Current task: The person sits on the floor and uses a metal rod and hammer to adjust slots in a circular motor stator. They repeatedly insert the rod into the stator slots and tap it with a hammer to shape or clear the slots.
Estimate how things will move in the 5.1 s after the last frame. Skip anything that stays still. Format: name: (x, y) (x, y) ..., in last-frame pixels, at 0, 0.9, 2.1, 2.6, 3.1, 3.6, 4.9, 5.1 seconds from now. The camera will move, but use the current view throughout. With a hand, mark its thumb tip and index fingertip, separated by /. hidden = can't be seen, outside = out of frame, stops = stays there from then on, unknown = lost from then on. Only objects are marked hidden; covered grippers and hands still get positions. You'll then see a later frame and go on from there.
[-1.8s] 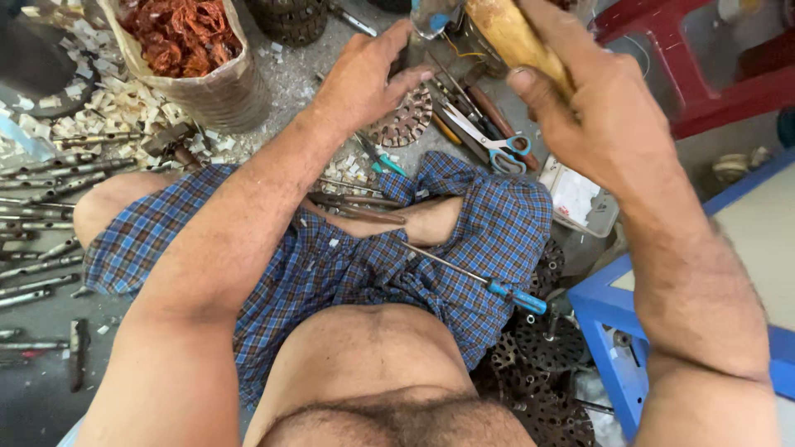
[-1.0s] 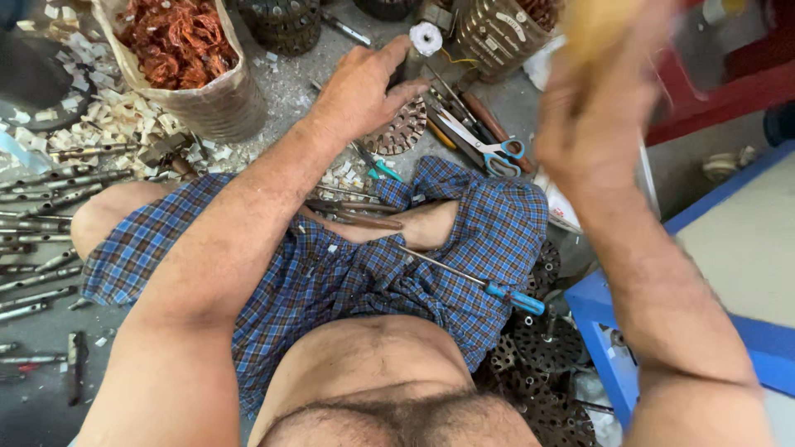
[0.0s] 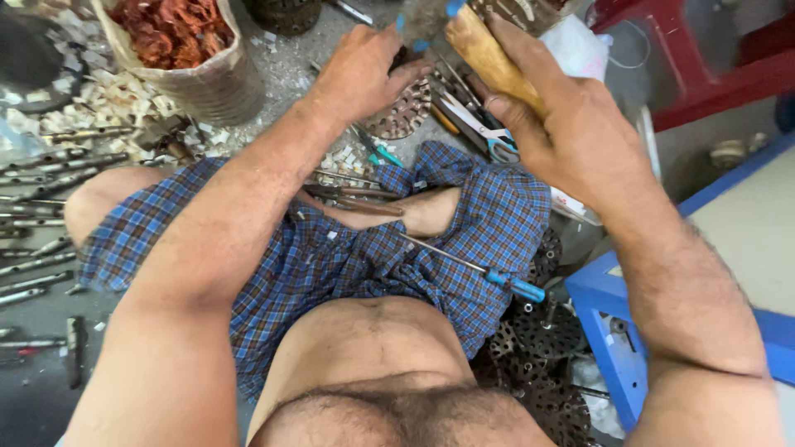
wooden-handled hammer with blue head: (481, 50) (514, 41) (534, 51) (471, 124) (471, 131) stops
thick steel punch rod: (405, 55) (423, 46) (418, 45) (317, 79) (333, 97) (329, 113) hidden hidden
slotted stator with shaft: (400, 109) (400, 109) (400, 109) (400, 109) (395, 103) (505, 140) outside outside
left hand: (425, 77)/(405, 43) (424, 79)/(412, 39) (430, 71)/(412, 30) (324, 92)/(305, 75) (320, 110)/(320, 94) (427, 142)/(427, 104) (503, 248)/(501, 234) (491, 245)/(487, 229)
right hand: (511, 99)/(537, 23) (530, 95)/(567, 14) (518, 100)/(562, 32) (469, 146)/(467, 108) (386, 158)/(419, 52) (506, 189)/(553, 94) outside outside

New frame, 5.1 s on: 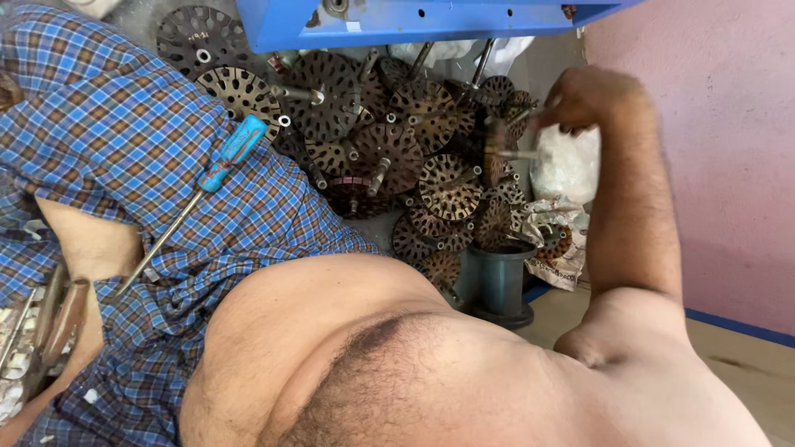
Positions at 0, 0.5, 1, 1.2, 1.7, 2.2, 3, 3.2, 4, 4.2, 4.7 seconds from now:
left hand: (88, 274)/(65, 261) outside outside outside outside outside outside outside outside outside outside
right hand: (536, 119)/(547, 118) (418, 166)/(393, 144) outside outside outside outside outside outside outside outside outside

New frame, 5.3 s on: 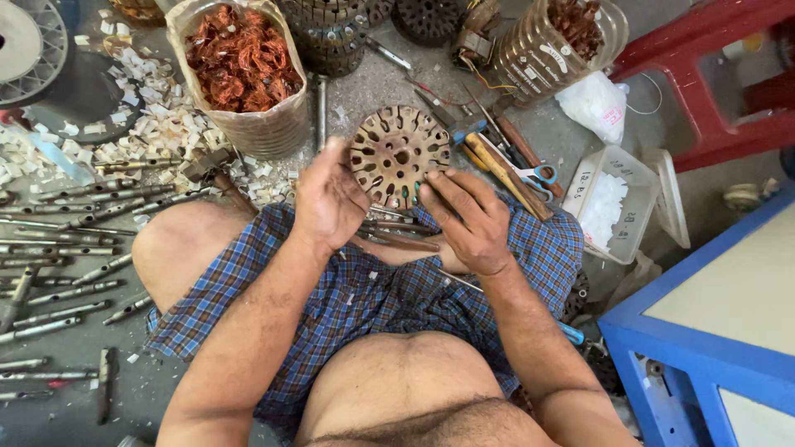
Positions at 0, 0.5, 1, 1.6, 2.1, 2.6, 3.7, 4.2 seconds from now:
wooden-handled hammer with blue head: (493, 164) (477, 142) (464, 139) (459, 111) (473, 133) (491, 122) (495, 120) (449, 57)
slotted stator disc without shaft: (400, 156) (356, 134) (358, 122) (375, 115) (428, 89) (388, 96) (425, 68) (424, 66)
left hand: (345, 154)/(368, 147) (341, 137)/(331, 118) (328, 115)/(330, 109) (351, 106)/(349, 102) (413, 81)/(408, 74) (375, 87)/(368, 77) (434, 110)/(404, 43) (434, 107)/(404, 42)
right hand: (434, 212)/(422, 188) (468, 149)/(475, 130) (456, 145)/(467, 121) (454, 111)/(466, 105) (467, 134)/(475, 134) (488, 115)/(493, 113) (486, 131)/(492, 76) (451, 68)/(460, 18)

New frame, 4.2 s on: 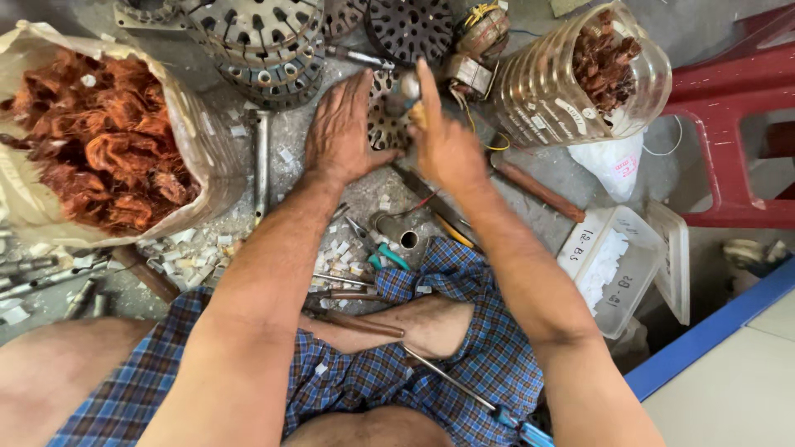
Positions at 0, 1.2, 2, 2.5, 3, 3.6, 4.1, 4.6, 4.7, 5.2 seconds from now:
wooden-handled hammer with blue head: (417, 112) (412, 118) (410, 114) (408, 104) (471, 183) (463, 265) stops
slotted stator disc without shaft: (385, 112) (385, 108) (384, 107) (385, 112) (376, 118) (391, 377) (335, 350) (270, 410) (267, 411) (271, 399)
left hand: (397, 161)/(360, 71) (394, 154)/(360, 66) (392, 155)/(361, 68) (392, 158)/(364, 65) (385, 167)/(362, 82) outside (280, 364)/(283, 314) (238, 391)/(213, 329) (229, 401)/(207, 337) (231, 397)/(221, 326)
right hand: (420, 125)/(437, 61) (416, 133)/(423, 73) (407, 136)/(416, 77) (410, 122)/(424, 56) (463, 199)/(473, 154) (459, 366)/(445, 306) (378, 391)/(392, 354) outside (320, 437)/outside (318, 428)/outside

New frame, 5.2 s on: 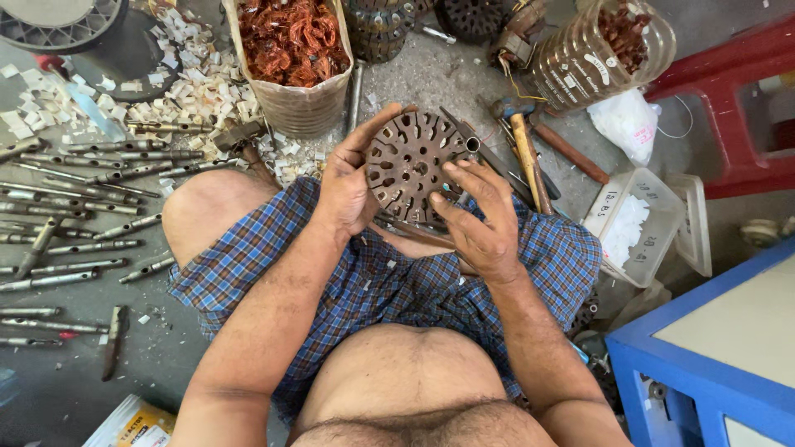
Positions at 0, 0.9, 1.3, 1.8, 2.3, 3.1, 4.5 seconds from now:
slotted stator disc without shaft: (419, 166) (405, 164) (396, 165) (364, 143) (383, 149) (395, 154) (375, 124)
blue-handled screwdriver: (580, 355) (580, 355) (580, 355) (521, 299) (542, 275) (504, 208) (462, 216)
left hand: (396, 158)/(393, 111) (368, 129)/(377, 135) (392, 150)/(385, 139) (349, 128)/(335, 123) (380, 138)/(366, 125) (397, 158)/(385, 142) (381, 130)/(359, 125)
right hand: (441, 208)/(436, 199) (441, 183)/(435, 172) (490, 177)/(490, 165) (519, 328)/(531, 302) (528, 315)/(535, 275) (535, 262)/(495, 212) (435, 279)/(419, 230)

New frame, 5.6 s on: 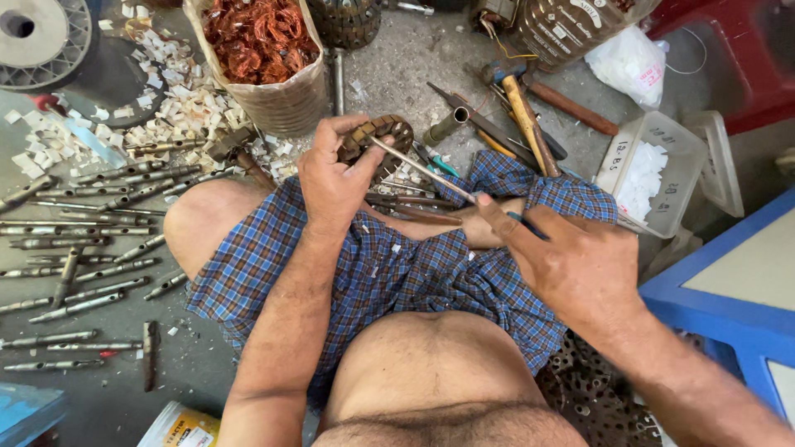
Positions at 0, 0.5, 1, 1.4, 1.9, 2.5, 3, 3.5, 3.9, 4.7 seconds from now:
slotted stator disc without shaft: (374, 147) (368, 144) (381, 152) (376, 156) (366, 140) (356, 133) (367, 149) (374, 149) (383, 153) (379, 148)
blue-handled screwdriver: (470, 197) (466, 180) (469, 195) (475, 187) (451, 223) (440, 199) (474, 136) (478, 133) (487, 141) (493, 163)
left hand: (387, 143)/(361, 119) (372, 135)/(349, 105) (372, 140)/(354, 111) (374, 142)/(365, 124) (366, 135)/(355, 116) (360, 129)/(344, 108) (371, 136)/(358, 115) (380, 139)/(370, 119) (390, 146)/(382, 125) (368, 137)/(355, 114)
right hand: (516, 237)/(482, 198) (514, 221)/(487, 179) (497, 236)/(486, 194) (514, 227)/(490, 186) (459, 246)/(442, 210) (454, 245)/(446, 195) (541, 166)/(489, 133) (548, 155)/(496, 132) (553, 161)/(496, 134) (521, 202)/(509, 163)

